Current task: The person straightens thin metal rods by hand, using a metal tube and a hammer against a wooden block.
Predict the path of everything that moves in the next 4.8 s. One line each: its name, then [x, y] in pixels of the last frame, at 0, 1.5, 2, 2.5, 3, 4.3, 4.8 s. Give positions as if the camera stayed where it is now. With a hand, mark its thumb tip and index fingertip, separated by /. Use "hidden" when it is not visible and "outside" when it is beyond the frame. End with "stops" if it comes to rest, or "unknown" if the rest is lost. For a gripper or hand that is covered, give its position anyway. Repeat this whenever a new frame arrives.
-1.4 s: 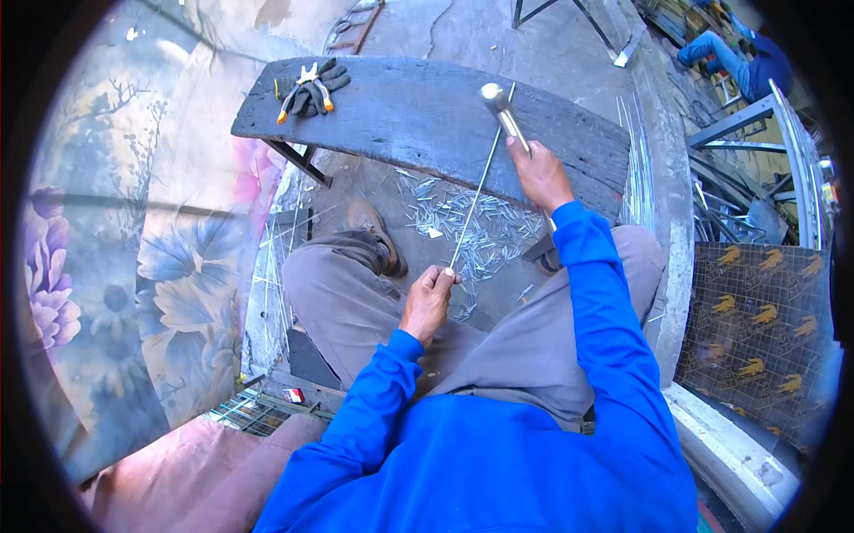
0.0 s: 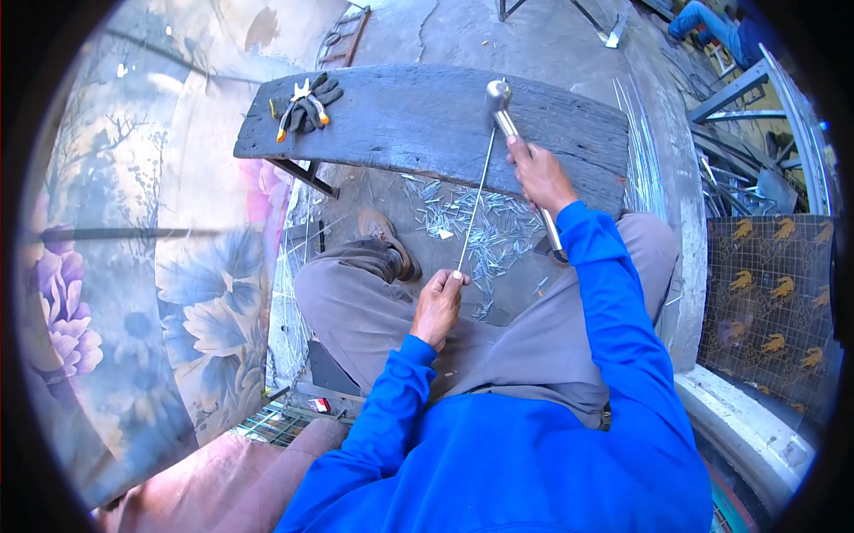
steel hammer with metal tube handle: [522, 157] [535, 144] [532, 137] [538, 128] [532, 146] [551, 171] [555, 173]
thin metal rod: [480, 187] [483, 195] [482, 197] [483, 199] [482, 199] [483, 231] [556, 201]
left hand: [460, 273]/[466, 283] [461, 297]/[468, 305] [461, 302]/[468, 311] [462, 300]/[468, 310] [461, 304]/[468, 311] [468, 299]/[479, 304] [533, 196]/[573, 212]
right hand: [511, 138]/[513, 171] [530, 120]/[524, 148] [523, 115]/[524, 143] [528, 115]/[528, 143] [524, 133]/[526, 158] [549, 146]/[537, 170] [554, 149]/[539, 171]

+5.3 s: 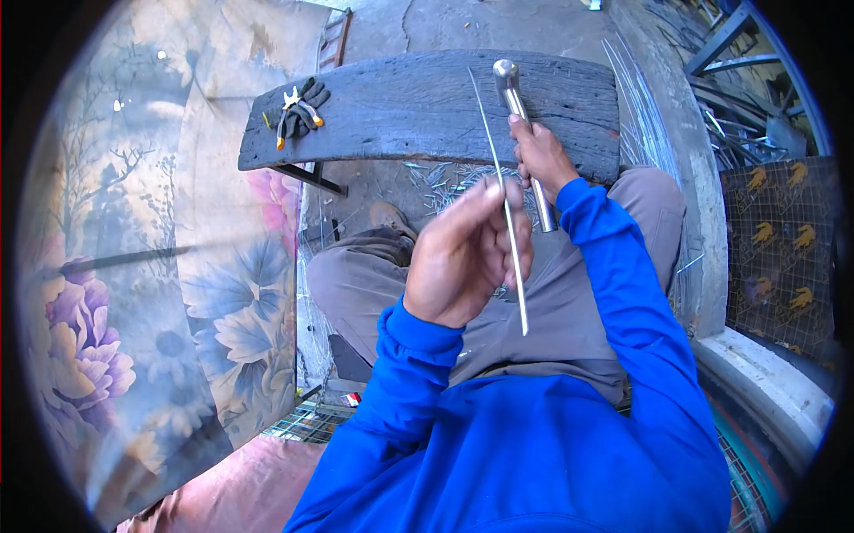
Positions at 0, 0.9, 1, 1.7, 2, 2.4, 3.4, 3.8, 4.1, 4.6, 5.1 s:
steel hammer with metal tube handle: [524, 135] [525, 138] [524, 139] [497, 140] [505, 147] [505, 151] [506, 145] [509, 137] [539, 135] [524, 134] [527, 135]
thin metal rod: [499, 173] [469, 156] [470, 156] [470, 152] [469, 152] [469, 153] [471, 150] [475, 147] [480, 176] [496, 124] [501, 136]
left hand: [482, 187]/[511, 198] [468, 233]/[474, 241] [469, 235]/[474, 241] [471, 229]/[476, 235] [469, 231]/[474, 237] [468, 231]/[476, 236] [471, 230]/[477, 233] [474, 232]/[481, 234] [478, 224]/[496, 228] [474, 117]/[509, 118] [476, 130]/[512, 139]
right hand: [513, 114]/[516, 142] [512, 116]/[514, 144] [512, 118]/[512, 146] [484, 122]/[497, 144] [488, 132]/[507, 150] [491, 139]/[508, 156] [494, 129]/[510, 153] [496, 117]/[508, 143] [530, 105]/[523, 132] [514, 112]/[513, 136] [516, 111]/[518, 138]

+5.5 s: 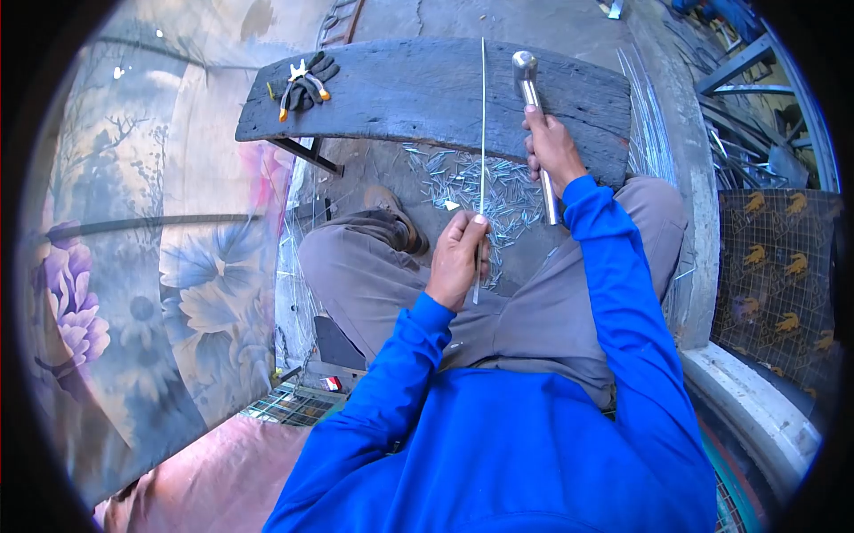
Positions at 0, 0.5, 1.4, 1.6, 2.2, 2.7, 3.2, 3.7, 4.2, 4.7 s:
steel hammer with metal tube handle: [539, 131] [526, 114] [511, 137] [519, 146] [529, 142] [499, 105] [502, 101] [517, 145] [505, 142] [506, 143]
thin metal rod: [483, 160] [476, 131] [474, 133] [473, 131] [476, 147] [507, 95] [505, 103] [476, 162] [474, 146] [471, 143]
left hand: [484, 219]/[489, 232] [471, 210]/[479, 222] [467, 206]/[483, 215] [466, 202]/[479, 211] [470, 199]/[485, 212] [496, 97]/[534, 112] [486, 101]/[523, 110] [474, 235]/[481, 253] [461, 226]/[473, 243] [455, 220]/[472, 234]
right hand: [530, 107]/[526, 133] [520, 105]/[516, 126] [501, 125]/[512, 144] [505, 129]/[518, 154] [520, 119]/[518, 153] [491, 146]/[497, 139] [511, 129]/[509, 155] [511, 121]/[507, 153] [491, 126]/[509, 148] [489, 129]/[508, 150]

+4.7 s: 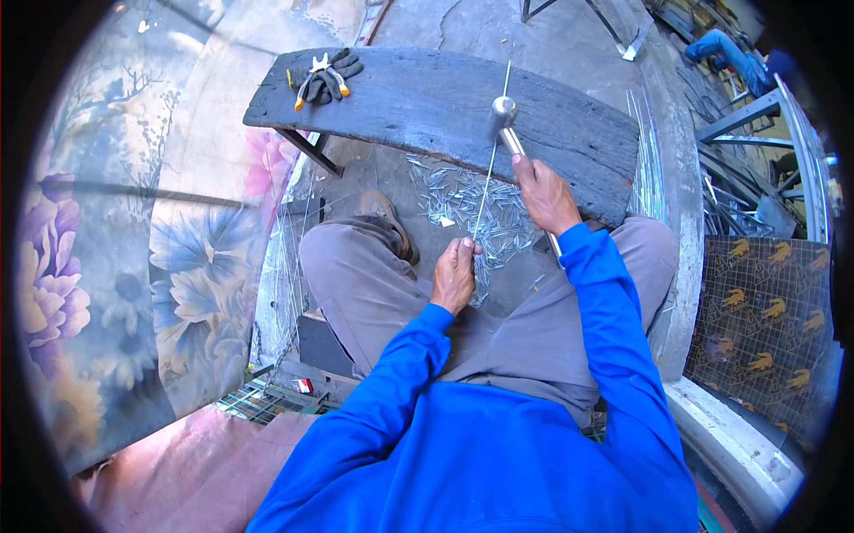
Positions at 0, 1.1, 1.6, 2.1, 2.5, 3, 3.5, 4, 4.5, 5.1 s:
steel hammer with metal tube handle: [527, 172] [525, 183] [550, 171] [562, 180] [560, 175] [525, 176] [516, 191] [511, 183] [517, 164] [537, 156]
thin metal rod: [491, 167] [495, 160] [500, 169] [536, 154] [500, 163] [488, 154] [484, 153] [484, 153] [487, 174] [496, 193]
left hand: [466, 239]/[478, 254] [476, 233]/[474, 242] [486, 208]/[506, 211] [519, 167]/[551, 172] [491, 224]/[500, 234] [482, 229]/[483, 241] [477, 226]/[481, 239] [478, 221]/[481, 235] [479, 242]/[479, 257] [478, 273]/[481, 286]
right hand: [515, 157]/[526, 179] [512, 178]/[529, 196] [554, 145]/[535, 168] [572, 148]/[547, 168] [566, 147]/[547, 170] [517, 166]/[523, 176] [503, 188]/[514, 194] [501, 174]/[509, 187] [506, 150]/[517, 171] [525, 141]/[531, 160]

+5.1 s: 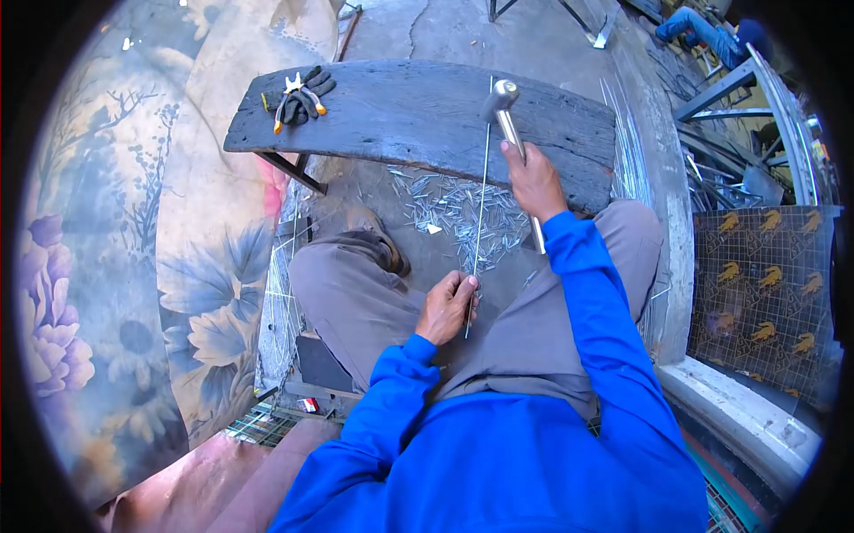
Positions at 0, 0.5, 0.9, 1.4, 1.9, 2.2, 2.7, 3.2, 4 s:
steel hammer with metal tube handle: [520, 156] [537, 166] [553, 167] stops
thin metal rod: [483, 197] [497, 219] [557, 173] [540, 185] [451, 167] [467, 150] [467, 124] [439, 144] [401, 163]
left hand: [474, 278]/[477, 291] [480, 272]/[496, 272] [535, 169]/[572, 179] [551, 232]/[563, 236] [485, 222]/[479, 232] [478, 180]/[475, 191] [447, 118]/[453, 103] [407, 141]/[415, 126] [374, 157]/[375, 146]
right hand: [507, 143]/[515, 161] [539, 141]/[525, 158] [559, 145]/[538, 160] stops

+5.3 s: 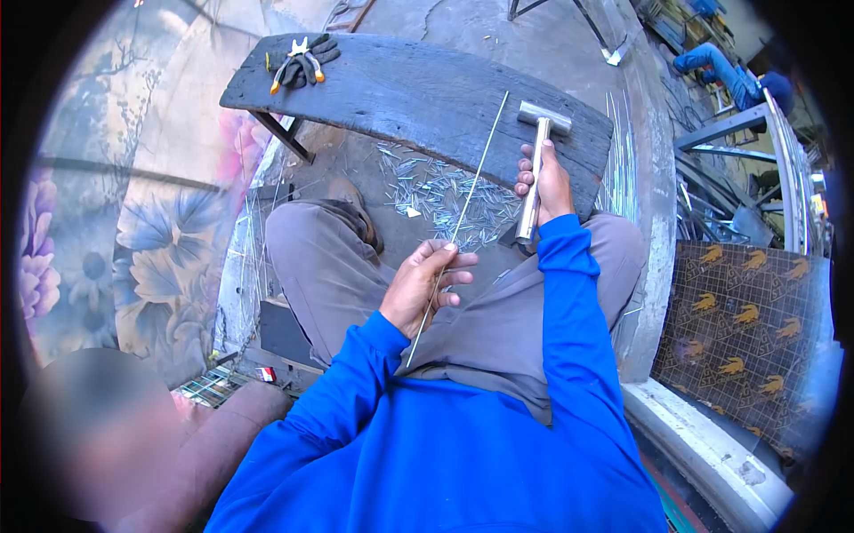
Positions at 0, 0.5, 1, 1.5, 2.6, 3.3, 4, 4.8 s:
steel hammer with metal tube handle: [536, 168] [534, 167] [537, 163] [536, 167] [535, 129] [502, 153] [509, 127] [511, 127]
thin metal rod: [462, 217] [475, 218] [510, 175] [488, 184] [453, 181] [452, 181] [453, 180] [455, 194]
left hand: [453, 246]/[457, 249] [475, 207]/[490, 217] [495, 151]/[527, 159] [473, 150]/[507, 150] [432, 244]/[439, 248] [431, 243]/[438, 245] [432, 248]/[438, 251] [429, 265]/[435, 267]
right hand: [549, 141]/[525, 151] [549, 141]/[524, 150] [548, 141]/[524, 151] [549, 141]/[525, 151] [524, 119]/[521, 122] [494, 144]/[499, 145] [503, 114]/[507, 111] [500, 119]/[502, 124]

